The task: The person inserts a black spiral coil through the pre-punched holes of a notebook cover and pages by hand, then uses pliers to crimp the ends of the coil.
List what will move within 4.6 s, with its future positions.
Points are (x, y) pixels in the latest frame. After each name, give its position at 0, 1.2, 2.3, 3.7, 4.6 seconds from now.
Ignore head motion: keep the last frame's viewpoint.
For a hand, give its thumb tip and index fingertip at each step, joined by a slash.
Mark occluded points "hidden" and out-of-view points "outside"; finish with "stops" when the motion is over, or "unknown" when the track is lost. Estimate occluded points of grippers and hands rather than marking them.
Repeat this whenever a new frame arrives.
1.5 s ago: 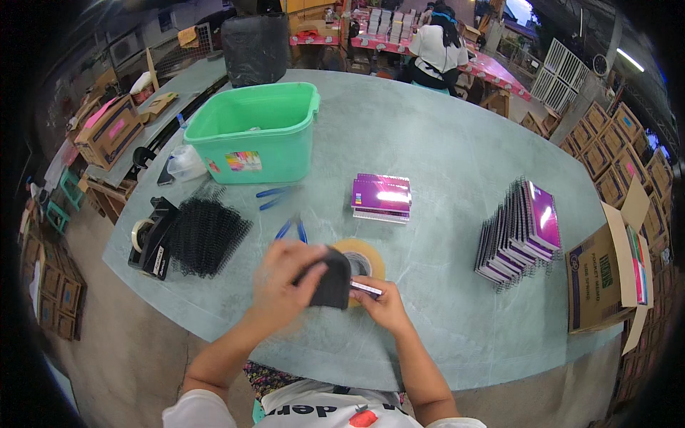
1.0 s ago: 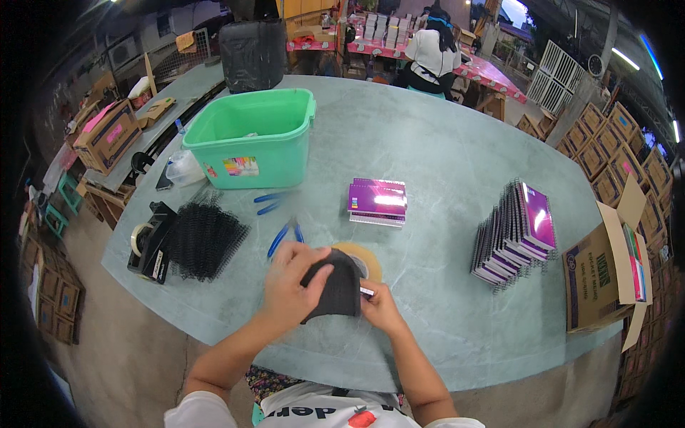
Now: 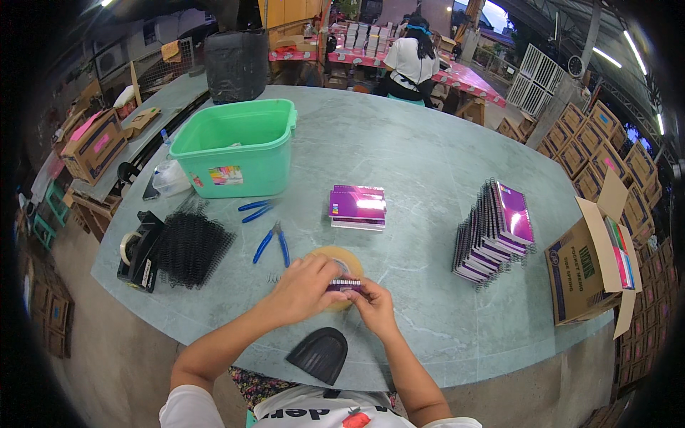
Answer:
purple notebook: (336, 287) (317, 285) (330, 290) (515, 210) (516, 215)
purple notebook: (358, 203) (358, 203) (358, 203) (358, 203) (337, 272)
black spiral coil: (326, 281) (310, 274) (323, 283) (500, 209) (500, 213)
left hand: (344, 291)/(342, 274) (354, 299)/(359, 287) (359, 299)/(359, 286) (315, 287)/(322, 276) (318, 271)/(316, 259)
right hand: (347, 291)/(343, 279) (352, 295)/(348, 286) (355, 298)/(354, 286) (516, 244)/(518, 230) (369, 271)/(380, 251)

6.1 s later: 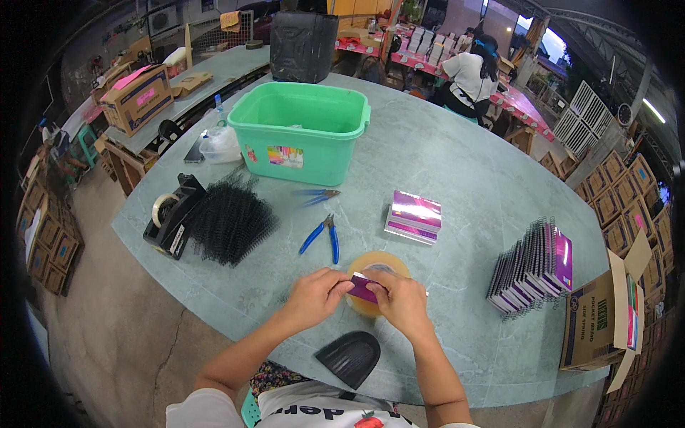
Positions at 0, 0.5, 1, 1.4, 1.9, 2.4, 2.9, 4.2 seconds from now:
black rubber pad: (350, 357) (350, 357) (350, 357) (356, 328) (354, 316) (361, 304) (346, 338) (319, 324)
black spiral coil: (316, 280) (321, 280) (334, 279) (330, 266) (333, 260) (326, 265) (329, 271) (333, 273)
left hand: (349, 286)/(344, 280) (342, 287)/(338, 272) (345, 287)/(340, 271) (351, 325)/(361, 307) (346, 294)/(355, 278) (354, 300)/(368, 284) (350, 327)/(358, 314) (318, 340)/(327, 311)
right hand: (374, 287)/(368, 274) (361, 287)/(361, 276) (358, 289)/(361, 274) (399, 296)/(402, 283) (390, 301)/(389, 285) (381, 302)/(380, 286) (386, 300)/(384, 290) (376, 293)/(384, 285)

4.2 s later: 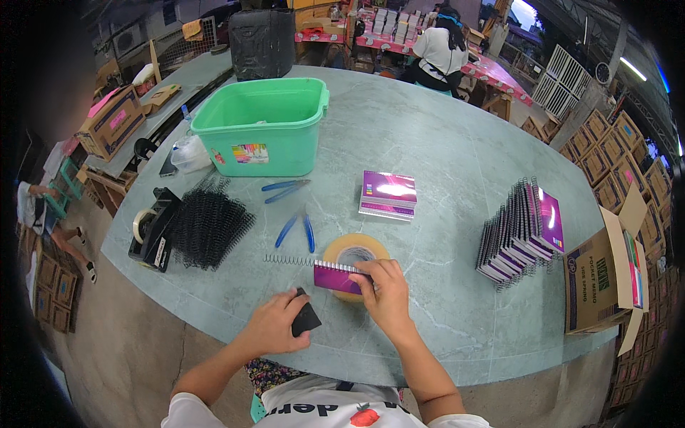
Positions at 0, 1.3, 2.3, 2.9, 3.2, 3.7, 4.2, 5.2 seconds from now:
black rubber pad: (302, 316) (352, 308) (334, 327) stops
purple notebook: (348, 279) (351, 280) (356, 282) (340, 274) (339, 273) (377, 276) (407, 271) (551, 220)
black spiral coil: (306, 262) (325, 267) (343, 273) (334, 265) (333, 264) (377, 273) (413, 280) (538, 216)
left hand: (304, 332)/(309, 301) (345, 309)/(361, 291) (352, 285)/(353, 268) (383, 293)/(386, 282) (382, 293)/(383, 284) (357, 283)/(358, 256) (387, 308)/(404, 279) (307, 292)/(309, 288)
right hand: (354, 278)/(360, 268) (368, 289)/(362, 275) (367, 288)/(363, 276) (371, 290)/(363, 283) (371, 289)/(362, 282) (406, 281)/(406, 270) (430, 279)/(419, 272) (562, 220)/(566, 210)

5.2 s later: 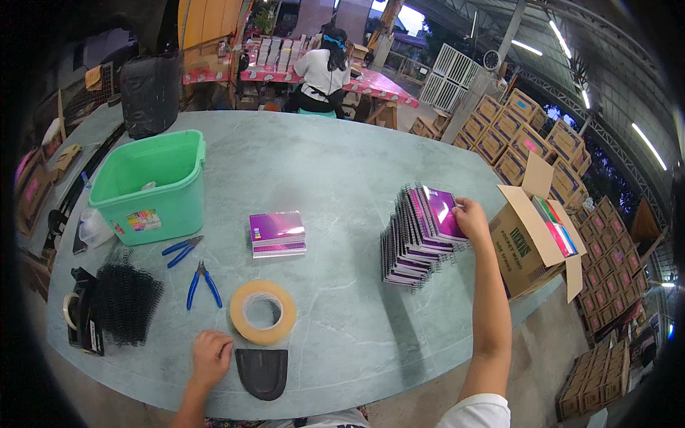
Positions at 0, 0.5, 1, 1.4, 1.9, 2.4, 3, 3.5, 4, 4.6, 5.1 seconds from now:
black rubber pad: (262, 372) (262, 372) (262, 372) (262, 372) (262, 372) (262, 372) (262, 372) (262, 372) (262, 372) (262, 372) (233, 345)
purple notebook: (277, 227) (274, 228) (250, 277) (256, 333) (267, 323) stops
black spiral coil: hidden hidden hidden hidden (157, 306) (205, 339) (208, 340) (217, 344) (216, 325) (201, 320) (205, 320)
left hand: (228, 347)/(228, 342) (233, 347)/(233, 343) (230, 332)/(222, 322) (256, 336)/(252, 325) (176, 317)/(167, 311) (225, 328)/(220, 320) (232, 326)/(226, 320) (228, 321)/(224, 317) (229, 328)/(224, 320) (256, 359)/(242, 350) (223, 343)/(218, 321)
right hand: (456, 209)/(458, 199) (290, 239)/(282, 226) (265, 276)/(264, 268) (268, 324)/(263, 303) (257, 319)/(254, 312) (251, 318)/(243, 309) (250, 320)/(240, 311) (252, 321)/(240, 312) (241, 321)/(238, 309) (275, 320)/(275, 307) (276, 323)/(269, 310)

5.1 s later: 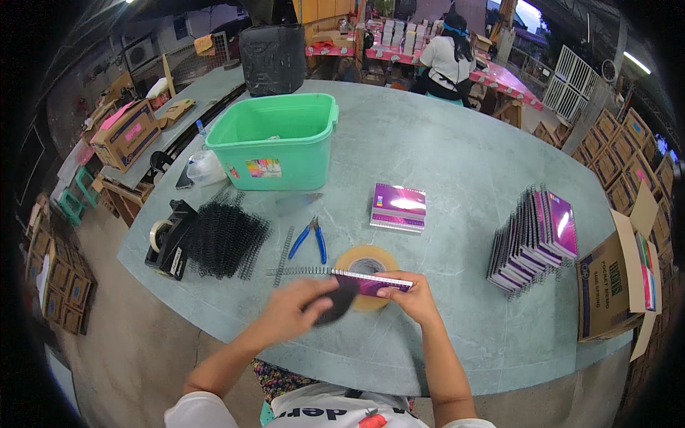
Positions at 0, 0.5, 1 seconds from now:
black rubber pad: (331, 300) (345, 312) (349, 314)
black spiral coil: (307, 271) (326, 282) (329, 277)
left hand: (319, 296)/(324, 273) (330, 302)/(339, 287) (338, 304)/(344, 287)

